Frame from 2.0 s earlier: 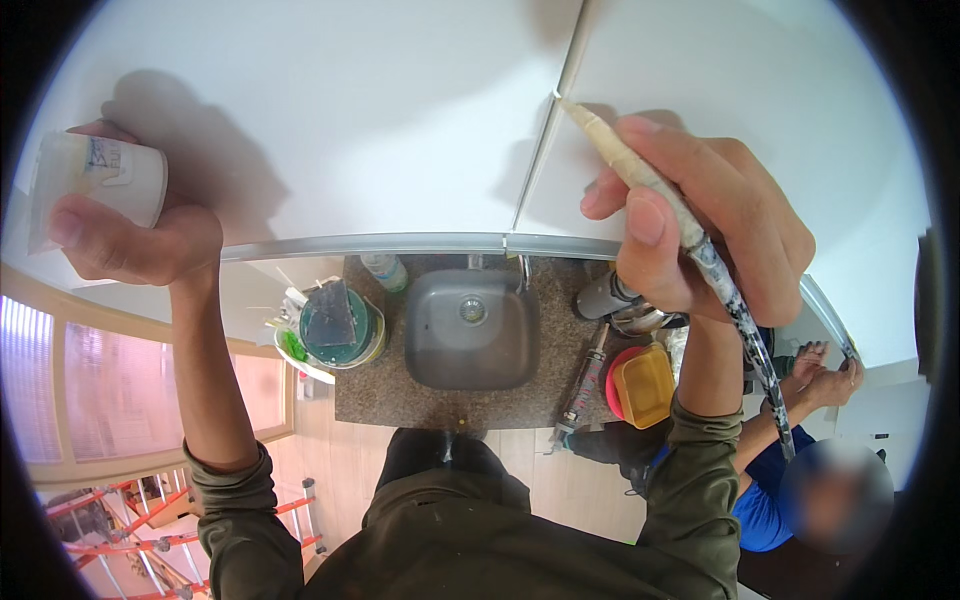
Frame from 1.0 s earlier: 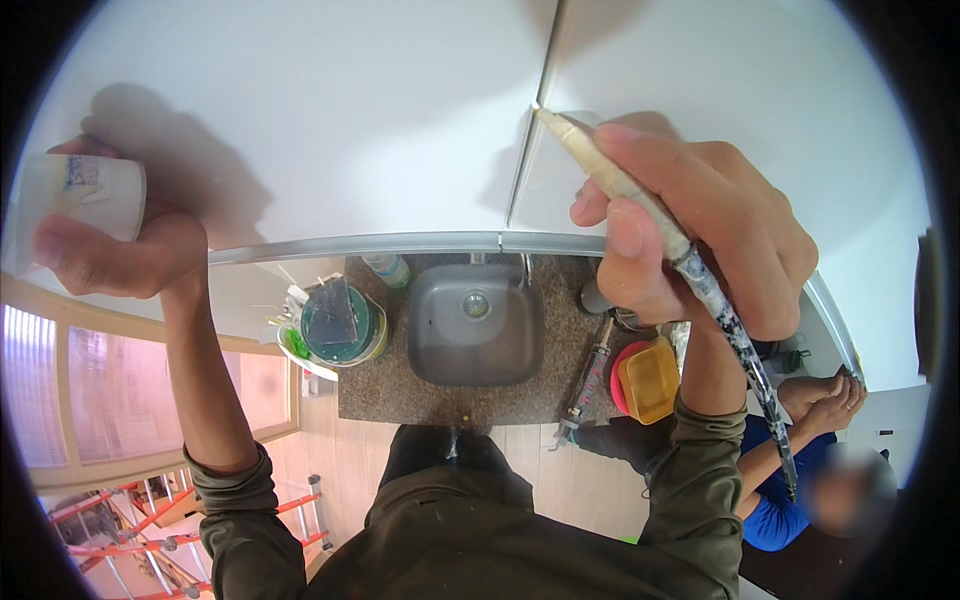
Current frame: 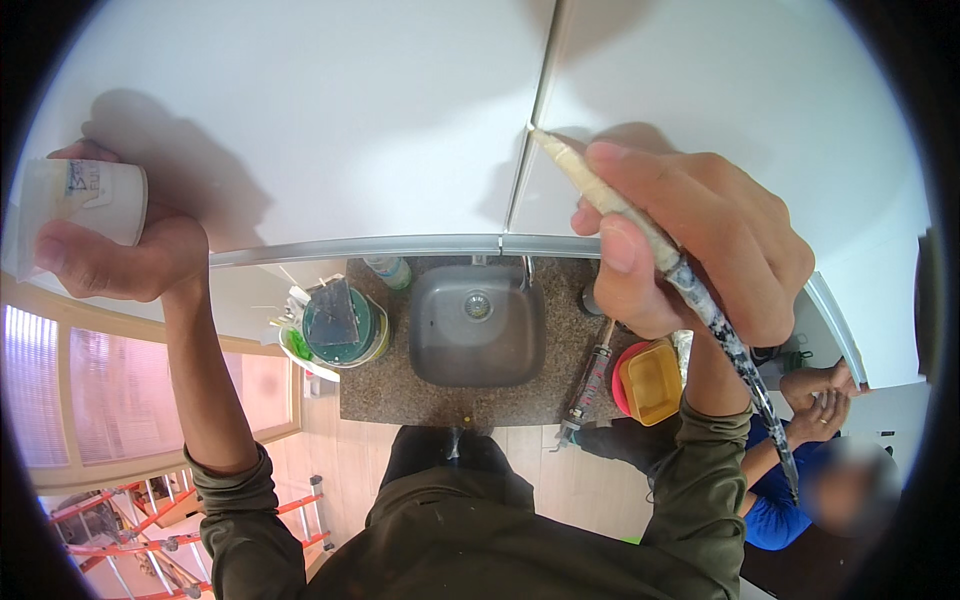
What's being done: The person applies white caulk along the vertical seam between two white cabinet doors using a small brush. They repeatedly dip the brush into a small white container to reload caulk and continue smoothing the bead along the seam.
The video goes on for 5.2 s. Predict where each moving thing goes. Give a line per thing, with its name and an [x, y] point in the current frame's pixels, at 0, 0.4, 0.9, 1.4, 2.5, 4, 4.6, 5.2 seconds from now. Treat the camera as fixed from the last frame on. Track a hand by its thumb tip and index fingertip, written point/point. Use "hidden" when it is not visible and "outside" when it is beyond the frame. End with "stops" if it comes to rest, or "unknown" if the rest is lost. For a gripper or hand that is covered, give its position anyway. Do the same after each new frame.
small paint-speckled brush with taped tip: [672, 264] [666, 247] [666, 257] [669, 255] [681, 240] [758, 257] outside outside
small white caulk container: [82, 207] [89, 192] [84, 197] [85, 196] [85, 197] [113, 168] [429, 497] [406, 524]
left hand: [50, 235]/[104, 131] [53, 216]/[107, 125] [52, 221]/[107, 124] [51, 227]/[103, 126] [46, 229]/[98, 127] [104, 188]/[129, 109] [432, 483]/[450, 482] [406, 504]/[441, 535]
right hand: [601, 215]/[614, 150] [595, 197]/[612, 139] [602, 209]/[610, 138] [602, 201]/[614, 139] [637, 208]/[645, 97] [694, 175]/[677, 122] [574, 578]/[582, 572] [529, 574]/[534, 574]

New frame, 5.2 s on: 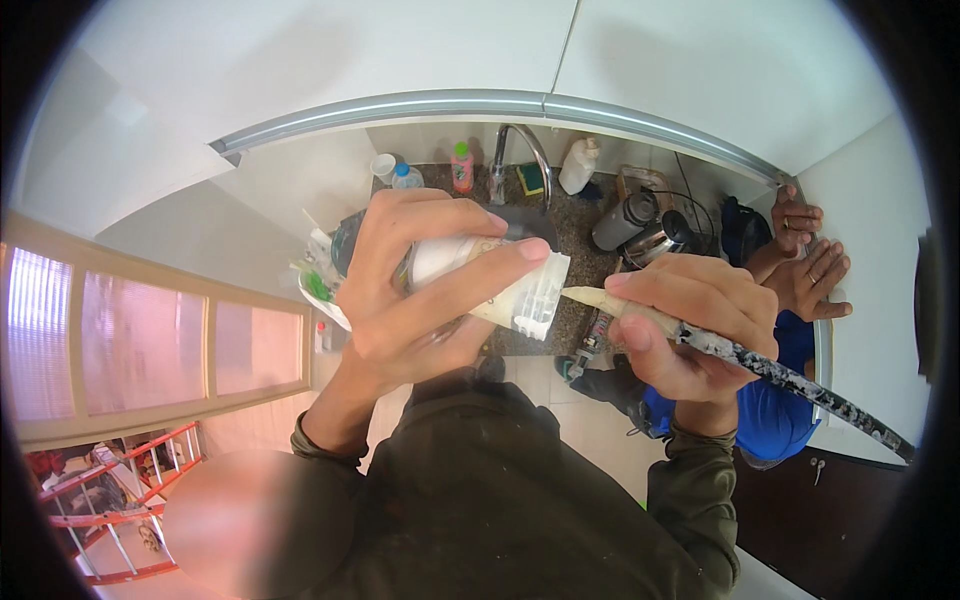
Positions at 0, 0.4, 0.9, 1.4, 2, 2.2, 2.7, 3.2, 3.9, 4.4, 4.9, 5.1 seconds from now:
small paint-speckled brush with taped tip: [717, 345] [711, 338] [715, 301] [704, 308] [763, 174] [718, 134] [660, 104] [650, 95] [656, 105] stops
small white caulk container: [492, 279] [486, 279] [475, 270] [477, 268] [364, 65] outside outside outside stops
left hand: [482, 287]/[538, 243] [468, 285]/[529, 242] [467, 278]/[517, 233] [468, 275]/[518, 232] [421, 73]/[366, 22] outside outside outside outside outside stops
right hand: [608, 314]/[619, 277] [603, 310]/[611, 276] [608, 292]/[615, 263] [596, 299]/[600, 268] [685, 139]/[668, 115] [636, 88]/[631, 65] [606, 77]/[615, 47] [607, 64]/[613, 40] [600, 75]/[605, 46] [601, 73]/[604, 48] stops

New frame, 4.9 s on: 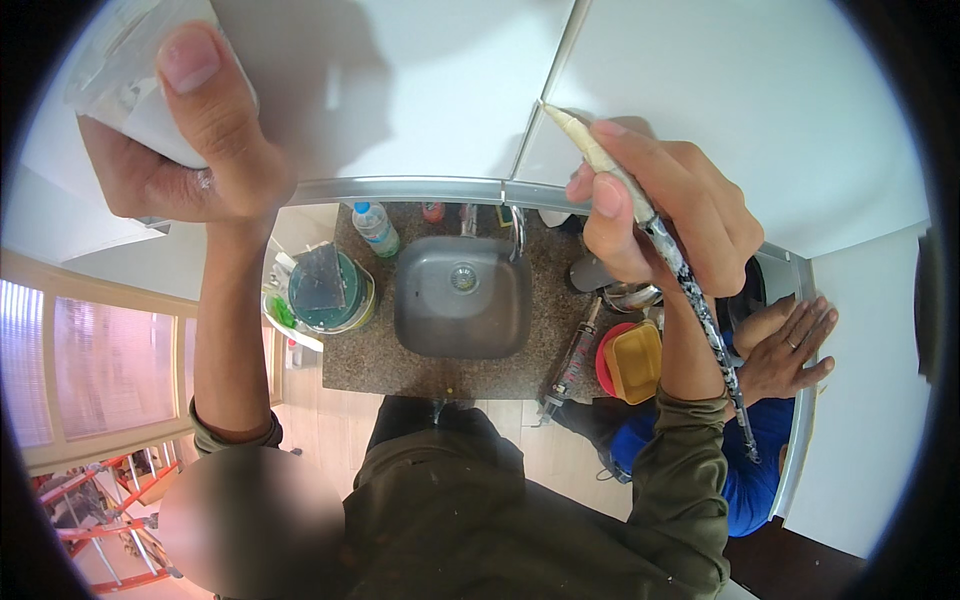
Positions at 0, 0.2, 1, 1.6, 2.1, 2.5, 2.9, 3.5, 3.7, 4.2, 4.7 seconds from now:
left hand: [167, 81]/[179, 25] [167, 79]/[181, 26] [165, 66]/[177, 19] [172, 59]/[182, 6] [162, 59]/[178, 11] [163, 62]/[184, 10] [175, 59]/[188, 7] [179, 60]/[173, 12] [187, 47]/outside [183, 56]/outside [207, 41]/[190, 5]
right hand: [585, 165]/[596, 127] [588, 170]/[593, 130] [596, 158]/[606, 124] [593, 158]/[599, 123] [589, 168]/[597, 133] [590, 171]/[591, 134] [588, 177]/[588, 144] [587, 173]/[593, 135] [588, 170]/[592, 137] [590, 175]/[591, 144] [602, 185]/[599, 149]

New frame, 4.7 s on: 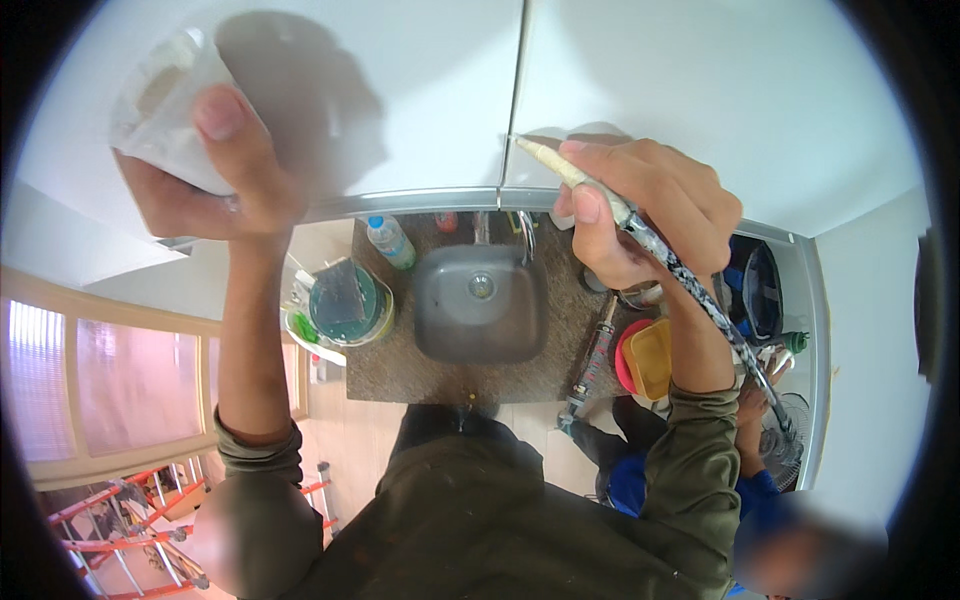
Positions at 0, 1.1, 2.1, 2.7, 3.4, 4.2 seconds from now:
small paint-speckled brush with taped tip: [642, 234] [593, 441] [559, 482] outside outside outside
small white caulk container: [177, 117] [376, 375] [359, 443] [348, 498] [346, 554] [338, 535]
left hand: [214, 89]/[193, 53] [392, 386]/[390, 366] [352, 459]/[352, 421] [327, 532]/[338, 438] [385, 577]/[342, 550] [384, 560]/[339, 529]
right hand: [578, 180]/[569, 147] [519, 415]/[517, 404] [481, 454]/[474, 439] outside/[435, 589] outside/[411, 595] [389, 581]/[382, 585]

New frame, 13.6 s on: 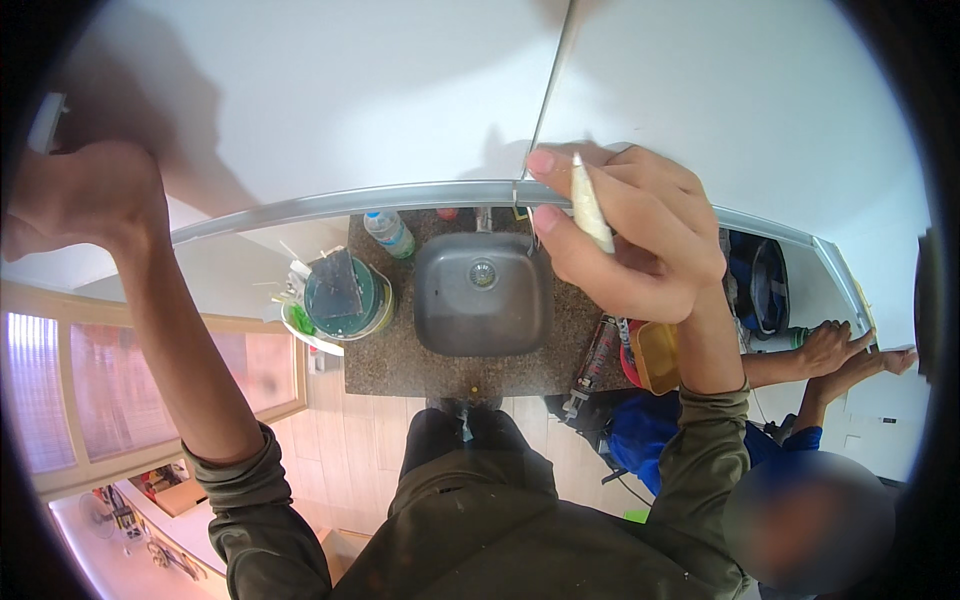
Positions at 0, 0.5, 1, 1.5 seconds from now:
small paint-speckled brush with taped tip: [606, 249] [606, 243] [628, 271] [677, 337]
right hand: [550, 212]/[545, 214] [552, 176]/[554, 169] [560, 224]/[575, 207] [577, 258]/[601, 225]

